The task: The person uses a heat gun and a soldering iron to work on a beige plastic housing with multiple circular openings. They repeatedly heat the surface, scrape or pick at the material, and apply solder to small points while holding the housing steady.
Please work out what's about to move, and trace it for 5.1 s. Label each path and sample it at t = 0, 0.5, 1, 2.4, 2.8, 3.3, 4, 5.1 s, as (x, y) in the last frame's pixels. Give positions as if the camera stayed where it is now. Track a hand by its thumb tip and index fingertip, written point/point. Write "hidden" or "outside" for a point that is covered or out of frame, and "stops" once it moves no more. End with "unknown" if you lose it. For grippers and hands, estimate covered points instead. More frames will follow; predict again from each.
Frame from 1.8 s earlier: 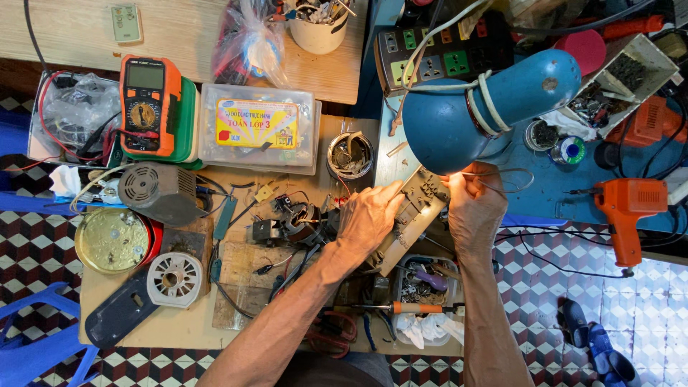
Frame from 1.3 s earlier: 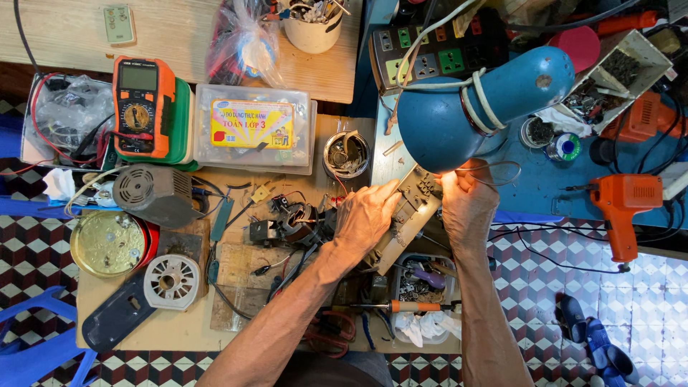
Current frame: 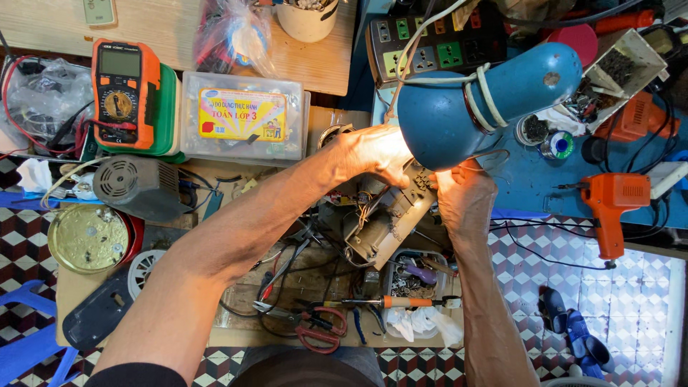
long looped metal wire: (484, 159) (484, 159) (483, 157) (462, 149) (464, 149) (465, 147) (471, 146) (522, 177)
left hand: (404, 179)/(413, 160) (404, 181)/(415, 166) (401, 182)/(425, 163) (410, 163)/(411, 153) (413, 166)/(413, 157) (400, 167)/(393, 154) (395, 164)/(403, 154) (299, 243)/(308, 237)
right hand: (438, 161)/(441, 160) (438, 163)/(438, 160) (437, 163)/(437, 159) (439, 155)/(430, 155) (439, 154)/(431, 157) (435, 156)/(429, 153) (434, 153)/(431, 155) (454, 156)/(457, 158)

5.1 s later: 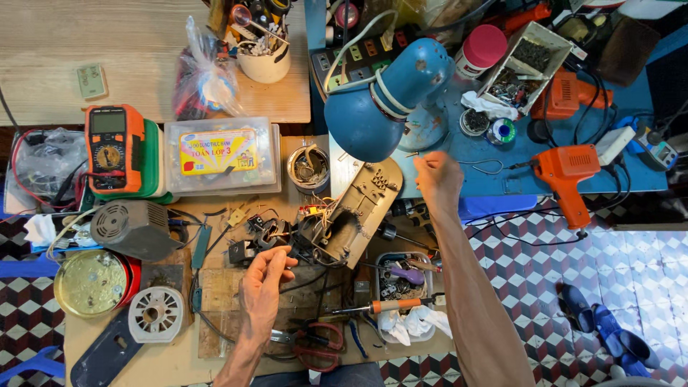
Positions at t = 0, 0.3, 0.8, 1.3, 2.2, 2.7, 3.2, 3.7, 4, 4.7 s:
beige plastic housing: (361, 212) (361, 212) (368, 209) (373, 215) (375, 216) (375, 214) (379, 211) stops
left hand: (279, 257)/(289, 252) (286, 259)/(295, 253) (347, 229)/(325, 199) (336, 222)/(331, 200) (337, 223)/(333, 203) (336, 224)/(332, 203) (339, 224)/(336, 204) stops
right hand: (414, 158)/(420, 160) (418, 156)/(428, 154) (405, 159)/(408, 156) (387, 161)/(392, 158) (385, 157)/(397, 169) (387, 159)/(397, 161) (394, 158)/(395, 163) (396, 158)/(400, 161) (397, 158)/(399, 159) (395, 159)/(402, 166)

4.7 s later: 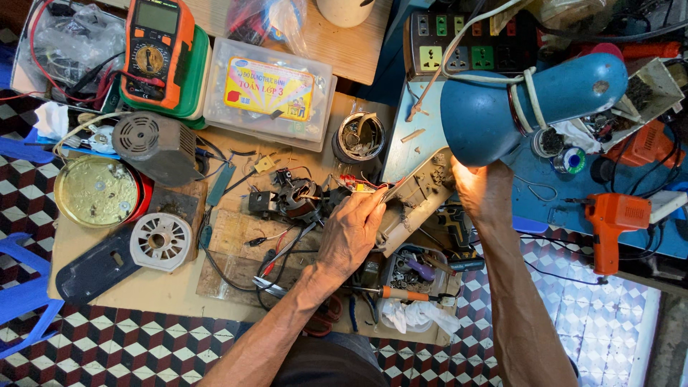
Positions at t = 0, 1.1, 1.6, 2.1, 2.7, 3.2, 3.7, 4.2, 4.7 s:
beige plastic housing: (416, 203) (405, 206) (393, 207) (392, 207) (343, 182) (307, 144) (328, 170) (335, 171) (334, 167)
left hand: (382, 208)/(383, 190) (410, 173)/(415, 145) (398, 156)/(398, 146) (386, 175)/(402, 141) (319, 156)/(325, 130) (286, 114)/(288, 86) (319, 129)/(324, 105) (326, 133)/(334, 104) (319, 130)/(337, 92)
right hand: (456, 156)/(458, 165) (447, 175)/(454, 175) (453, 176)/(454, 167) (455, 190)/(447, 186) (367, 179)/(352, 167) (305, 137)/(310, 115) (331, 149)/(338, 142) (337, 151)/(342, 144) (372, 179)/(367, 173)

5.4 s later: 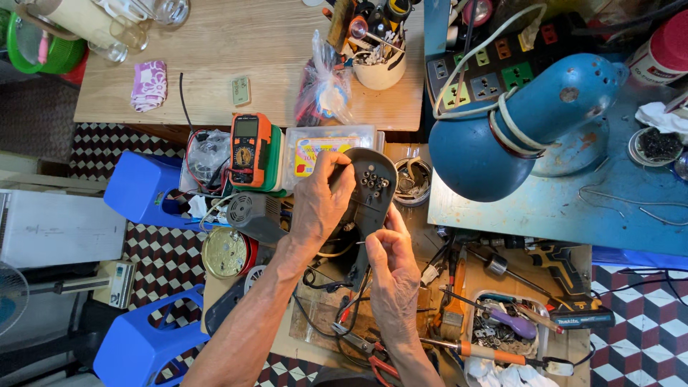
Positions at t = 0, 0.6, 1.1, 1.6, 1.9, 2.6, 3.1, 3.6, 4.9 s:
beige plastic housing: (360, 216) (364, 220) (356, 228) (392, 215) (409, 214) (413, 218) (441, 230) (453, 243) (461, 256)
short thin metal pin: (361, 242) (365, 241) (361, 251) (405, 225) (431, 216) (450, 227) (462, 235) hidden hidden
left hand: (352, 171)/(343, 162) (351, 175)/(347, 173) (350, 194)/(333, 178) (394, 179)/(383, 160) (425, 169)/(417, 153) (419, 169)/(417, 155) (447, 188)/(456, 169) (468, 195)/(468, 171) (485, 205)/(486, 189)
right hand: (373, 242)/(368, 239) (378, 241)/(372, 241) (374, 248)/(368, 247) (418, 226)/(411, 227) (444, 212)/(437, 213) (448, 218)/(439, 217) (480, 236)/(476, 232) (500, 195)/(503, 187) (497, 195)/(508, 186)

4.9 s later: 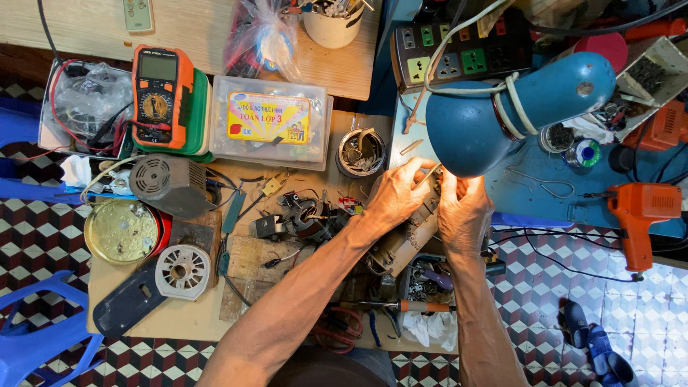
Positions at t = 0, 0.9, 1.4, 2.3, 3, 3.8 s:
right hand: (446, 171)/(455, 163) (447, 165)/(459, 162) (454, 174)/(454, 175) (457, 174)/(460, 186) (455, 180)/(460, 172) (458, 177)/(463, 186)

